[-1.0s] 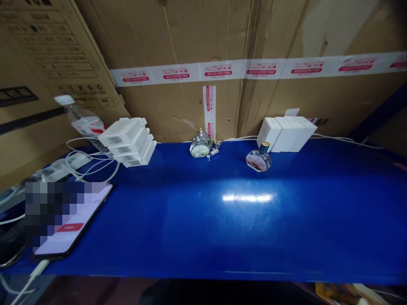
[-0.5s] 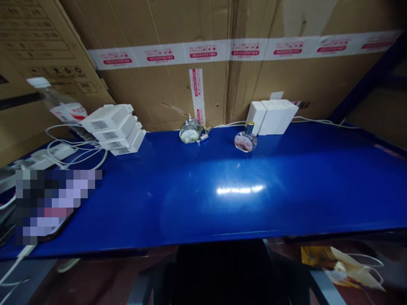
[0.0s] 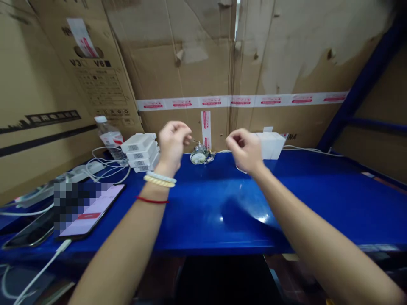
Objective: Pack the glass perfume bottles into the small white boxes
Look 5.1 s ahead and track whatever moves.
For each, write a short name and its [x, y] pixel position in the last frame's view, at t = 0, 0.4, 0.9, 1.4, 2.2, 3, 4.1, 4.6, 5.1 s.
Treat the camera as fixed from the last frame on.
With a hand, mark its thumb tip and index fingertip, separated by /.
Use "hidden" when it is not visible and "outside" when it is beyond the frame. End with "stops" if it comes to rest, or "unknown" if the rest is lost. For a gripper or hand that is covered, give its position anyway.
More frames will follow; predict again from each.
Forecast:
small white box with red picture: [138, 142] [138, 142] [138, 142] [138, 142] [141, 142] [212, 134] [217, 158] [212, 160] [209, 164]
left hand: [191, 135]/[190, 133] [211, 167]/[212, 164] [211, 174]/[214, 172] [217, 182]/[217, 181] [151, 145]/[120, 142] [206, 154]/[192, 136] unknown
right hand: [232, 138]/[231, 143] [217, 174]/[215, 171] [218, 179]/[214, 177] [221, 178]/[222, 179] [248, 152]/[245, 153] [248, 140]/[243, 141] [225, 156]/[223, 158] [253, 146]/[253, 146] [241, 161]/[243, 157]

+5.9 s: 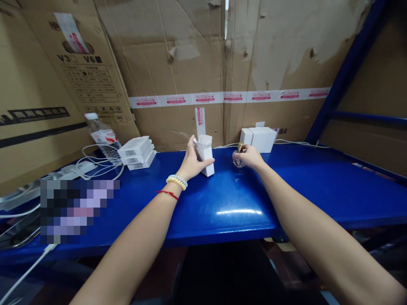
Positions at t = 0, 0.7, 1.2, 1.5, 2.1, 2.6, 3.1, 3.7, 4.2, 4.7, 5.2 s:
round pink glass perfume bottle: [239, 158] [239, 150] [235, 135] [231, 141] [229, 143] [225, 147] hidden hidden hidden hidden hidden
small white box with red picture: [205, 156] [208, 153] [216, 155] [218, 156] [216, 159] [215, 164] [216, 174] [213, 168] [216, 171] [217, 162] [216, 163]
left hand: [213, 161]/[193, 135] [208, 150]/[199, 145] [218, 159]/[211, 142] [223, 159]/[218, 146] [215, 157]/[217, 146] [215, 156]/[215, 145] [217, 164]/[216, 157] [212, 157]/[209, 149] [217, 159]/[214, 149] [216, 159]/[208, 152] [210, 162]/[210, 158]
right hand: [234, 155]/[238, 152] [235, 149]/[238, 147] [238, 132]/[232, 130] [228, 139]/[229, 135] [227, 144]/[229, 139] [223, 149]/[230, 130] [224, 150]/[225, 151] [223, 145]/[219, 149] [217, 158]/[214, 157] [222, 154]/[227, 152] [226, 145]/[225, 157]

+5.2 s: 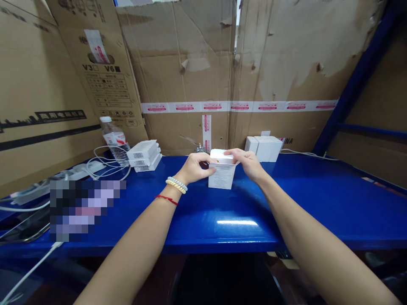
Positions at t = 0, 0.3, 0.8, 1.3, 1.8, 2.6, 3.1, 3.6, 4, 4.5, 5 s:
small white box with red picture: [222, 170] [222, 172] [221, 172] [222, 171] [221, 171] [220, 171] [221, 174] [221, 174] [221, 176] [231, 152] [249, 157]
left hand: [215, 169]/[216, 165] [213, 172]/[221, 164] [216, 172]/[223, 164] [218, 156]/[210, 167] [217, 161]/[212, 152] [217, 162]/[217, 154] [214, 164]/[219, 158] [219, 161]/[220, 158] [219, 171]/[220, 162] [201, 147]/[200, 140] [203, 157]/[205, 153]
right hand: [232, 153]/[230, 164] [228, 165]/[223, 165] [228, 164]/[223, 158] [241, 154]/[236, 157] [229, 157]/[231, 155] [226, 160]/[228, 155] [227, 167]/[228, 161] [227, 163]/[226, 159] [227, 175]/[224, 162] [234, 158]/[238, 139] [248, 165]/[250, 145]

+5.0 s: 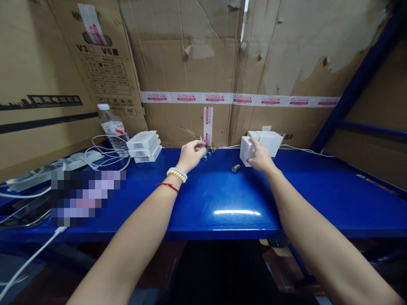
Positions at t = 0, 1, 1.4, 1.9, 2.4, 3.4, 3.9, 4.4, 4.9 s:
small white box with red picture: [249, 151] [242, 144] stops
silver perfume cap: [236, 168] [236, 168] [236, 168] [236, 168] [236, 168] [236, 168] [232, 162] [228, 159] [232, 160]
left hand: [204, 149]/[205, 145] [196, 153]/[197, 150] [195, 158]/[197, 154] [197, 158]/[196, 146] [197, 158]/[196, 146] [198, 154]/[193, 143] [197, 156]/[193, 142] [197, 156]/[193, 147] [198, 157]/[195, 155]
right hand: [248, 159]/[250, 139] [239, 145]/[237, 133] [214, 147]/[215, 147] [212, 151]/[214, 151] [210, 153]/[211, 149] [252, 159]/[237, 150] [235, 167]/[229, 164] [227, 162]/[226, 160] [230, 162]/[229, 160]

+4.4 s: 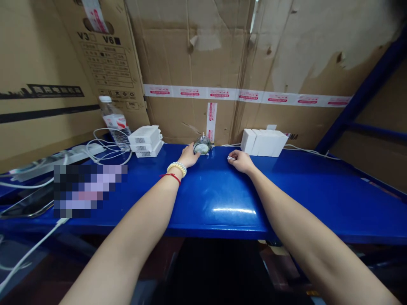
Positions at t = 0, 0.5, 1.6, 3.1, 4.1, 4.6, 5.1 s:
small white box with dark gold picture: [144, 135] [144, 135] [144, 135] [174, 141] [170, 143] stops
clear glass perfume bottle with silver nozzle: [202, 148] [202, 151] [208, 156] [210, 152] stops
silver perfume cap: [231, 158] [234, 158] [222, 163] [230, 158] [221, 159] stops
left hand: [199, 152]/[195, 144] [200, 154]/[197, 152] [204, 161]/[203, 152] [165, 135]/[164, 145] [197, 138]/[199, 132] [205, 144]/[202, 136] [207, 145]/[199, 138]
right hand: [230, 160]/[229, 158] [233, 160]/[231, 158] [223, 166]/[220, 160] [227, 163]/[227, 152] [222, 165]/[220, 154] [228, 159]/[221, 148] [215, 146]/[207, 144]

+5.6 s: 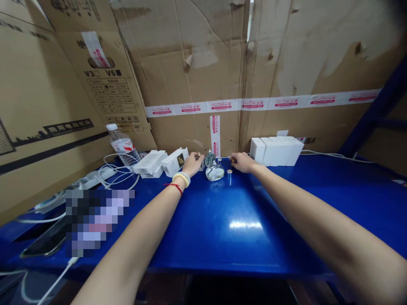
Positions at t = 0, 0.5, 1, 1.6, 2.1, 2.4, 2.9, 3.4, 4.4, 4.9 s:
clear glass perfume bottle with gold nozzle: [200, 164] [193, 182] [227, 187] [228, 185] stops
small gold perfume cap: [232, 159] [245, 181] [245, 175] [242, 181] [244, 174] [234, 171] [230, 174] stops
left hand: [203, 155]/[199, 155] [195, 174]/[193, 174] [230, 183]/[232, 179] [215, 176]/[218, 170] [227, 184]/[226, 180] [230, 187]/[225, 185] [230, 187]/[227, 183] stops
right hand: [233, 163]/[229, 161] [248, 187]/[243, 181] [247, 181]/[243, 174] [244, 191]/[241, 185] [243, 179]/[241, 177] [235, 177]/[231, 171] [234, 176]/[227, 172] [234, 174]/[226, 173] [236, 177]/[230, 174] [236, 180]/[230, 177]

